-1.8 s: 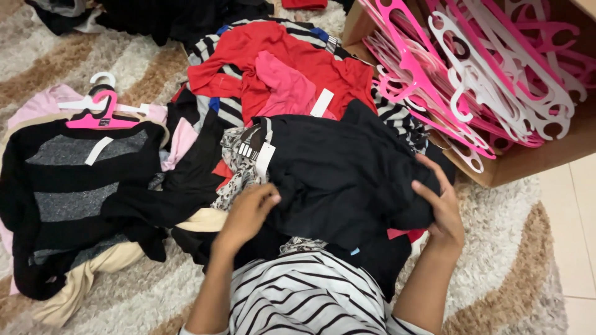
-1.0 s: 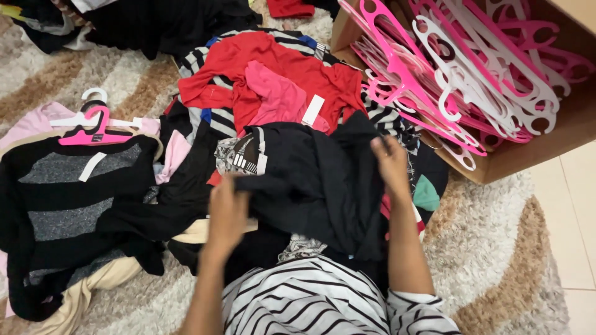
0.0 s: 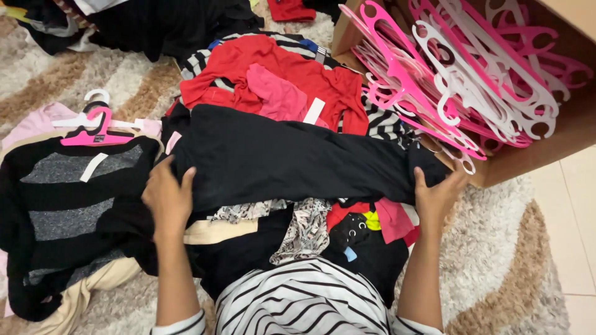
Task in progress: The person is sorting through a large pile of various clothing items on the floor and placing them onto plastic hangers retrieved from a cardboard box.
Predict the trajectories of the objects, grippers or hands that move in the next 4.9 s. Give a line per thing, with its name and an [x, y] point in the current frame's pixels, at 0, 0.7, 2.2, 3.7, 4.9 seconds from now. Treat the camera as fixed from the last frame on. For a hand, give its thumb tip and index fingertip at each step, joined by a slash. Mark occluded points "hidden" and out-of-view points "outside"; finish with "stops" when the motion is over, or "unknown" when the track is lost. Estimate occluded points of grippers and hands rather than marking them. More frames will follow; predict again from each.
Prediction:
black short-sleeved top: [293, 160] [289, 159] [304, 213] [321, 154] [311, 194]
left hand: [191, 170]/[169, 157] [197, 151]/[190, 148] [237, 237]/[226, 208] [253, 160]/[245, 161] [269, 151]/[267, 141]
right hand: [417, 169]/[456, 159] [391, 159]/[396, 157] [357, 183]/[375, 171] [390, 166]/[403, 165] [359, 151]/[364, 130]

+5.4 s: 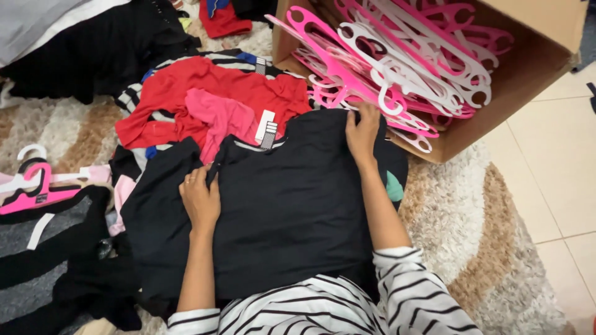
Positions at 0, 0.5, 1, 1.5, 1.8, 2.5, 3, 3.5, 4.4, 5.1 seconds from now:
black short-sleeved top: [284, 209] [287, 208] [290, 209] [289, 212] [289, 211] [256, 218] [250, 220] [265, 213] stops
white plastic hanger: [400, 72] [397, 70] [391, 88] [394, 106] [403, 125] [285, 193] [283, 197] [307, 165] [314, 132] [311, 129]
left hand: [216, 175]/[212, 169] [215, 174]/[212, 168] [215, 174]/[211, 170] [216, 173]/[212, 170] [216, 173]/[212, 170] [216, 176]/[212, 169] [217, 174]/[210, 171] [229, 151]/[213, 146] [210, 138]/[210, 129] [217, 139]/[217, 139]
right hand: [351, 112]/[349, 105] [390, 87]/[400, 76] [377, 98]/[389, 106] [367, 135]/[377, 131] [366, 144]/[375, 150] [329, 170]/[331, 160] [282, 222]/[304, 200] [328, 171]/[346, 153] [339, 126]/[341, 125] [335, 124]/[335, 120]

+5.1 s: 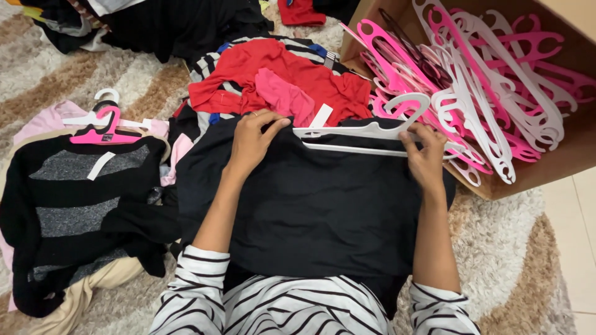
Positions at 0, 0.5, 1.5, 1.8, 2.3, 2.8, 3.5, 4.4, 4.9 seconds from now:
black short-sleeved top: [315, 203] [317, 198] [308, 201] [308, 197] [307, 203] [307, 204] [310, 204] [301, 164] [301, 169]
white plastic hanger: [374, 133] [375, 119] [332, 130] [303, 112] [297, 127] [296, 138] [318, 135] [292, 99] [292, 99]
left hand: [289, 120]/[288, 121] [287, 112]/[283, 113] [304, 136]/[301, 125] [271, 125]/[263, 118] [261, 140]/[253, 134] [260, 148]/[254, 144] [280, 145]/[275, 134] [224, 93]/[215, 75] [241, 190]/[223, 175]
right hand: [401, 133]/[402, 129] [402, 116]/[405, 116] [336, 128]/[337, 124] [357, 128]/[350, 131] [351, 143]/[358, 147] [366, 146]/[370, 135] [352, 138]/[358, 137] [351, 136]/[355, 119] [367, 177]/[370, 160]

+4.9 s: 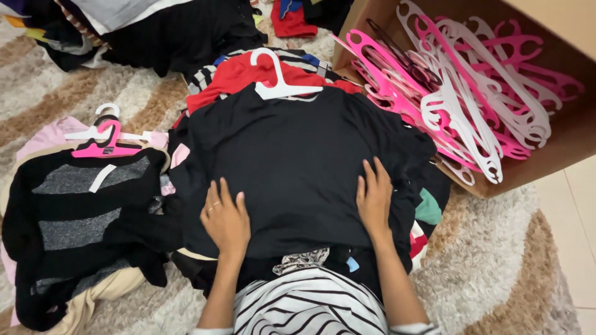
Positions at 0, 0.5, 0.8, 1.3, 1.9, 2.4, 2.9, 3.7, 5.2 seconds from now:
black short-sleeved top: [298, 172] [294, 174] [294, 175] [299, 179] [301, 185] [298, 198] [287, 203] [293, 202] [293, 196]
white plastic hanger: [282, 91] [282, 91] [282, 91] [282, 91] [282, 91] [282, 91] [282, 91] [281, 108] [285, 95]
left hand: [240, 194]/[222, 180] [185, 199]/[177, 208] [183, 197]/[174, 199] [142, 198]/[137, 201] [181, 246]/[181, 248] [164, 251]/[146, 245] [191, 137]/[191, 131] [193, 115]/[191, 120] [239, 109]/[229, 105]
right hand: [362, 178]/[364, 161] [390, 192]/[403, 199] [396, 179]/[403, 185] [459, 157]/[461, 159] [427, 206]/[436, 195] [428, 206]/[442, 201] [377, 144]/[378, 132] [303, 113]/[301, 101] [277, 108]/[282, 107]

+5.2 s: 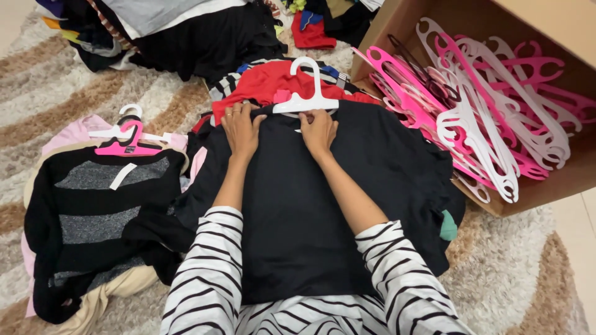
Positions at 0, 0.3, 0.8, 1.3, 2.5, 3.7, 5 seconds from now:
left hand: [264, 115]/[256, 111] [264, 116]/[254, 113] [264, 117]/[252, 114] [260, 119]/[252, 116] [266, 116]/[256, 116] [264, 166]/[248, 145] [238, 136]/[233, 136]
right hand: [301, 116]/[305, 115] [305, 116]/[310, 116] [299, 124]/[304, 121] [305, 136]/[301, 139] [318, 125]/[323, 124] [405, 183]/[420, 170] [404, 188]/[418, 175]

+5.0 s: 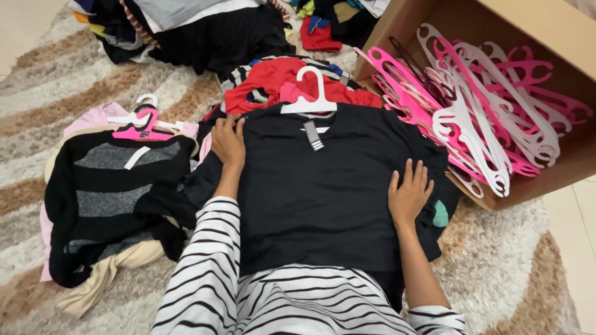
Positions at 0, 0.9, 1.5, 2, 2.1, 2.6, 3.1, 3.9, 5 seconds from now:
black short-sleeved top: [317, 191] [317, 191] [317, 191] [317, 191] [317, 191] [317, 191] [317, 191] [310, 197] [341, 203]
white plastic hanger: [315, 107] [315, 107] [315, 107] [315, 107] [315, 107] [315, 107] [315, 107] [313, 111] [428, 152]
left hand: [243, 119]/[239, 118] [236, 109]/[234, 103] [256, 128]/[254, 127] [245, 154]/[246, 153] [246, 154]/[247, 153] [95, 123]/[75, 126] [234, 151]/[224, 141] [205, 156]/[198, 142] [300, 178]/[289, 142]
right hand: [395, 172]/[408, 160] [396, 172]/[408, 161] [395, 172]/[408, 161] [394, 172]/[407, 161] [394, 172]/[407, 160] [393, 173]/[405, 161] [394, 172]/[405, 160] [433, 138]/[441, 127] [465, 177]/[477, 180]

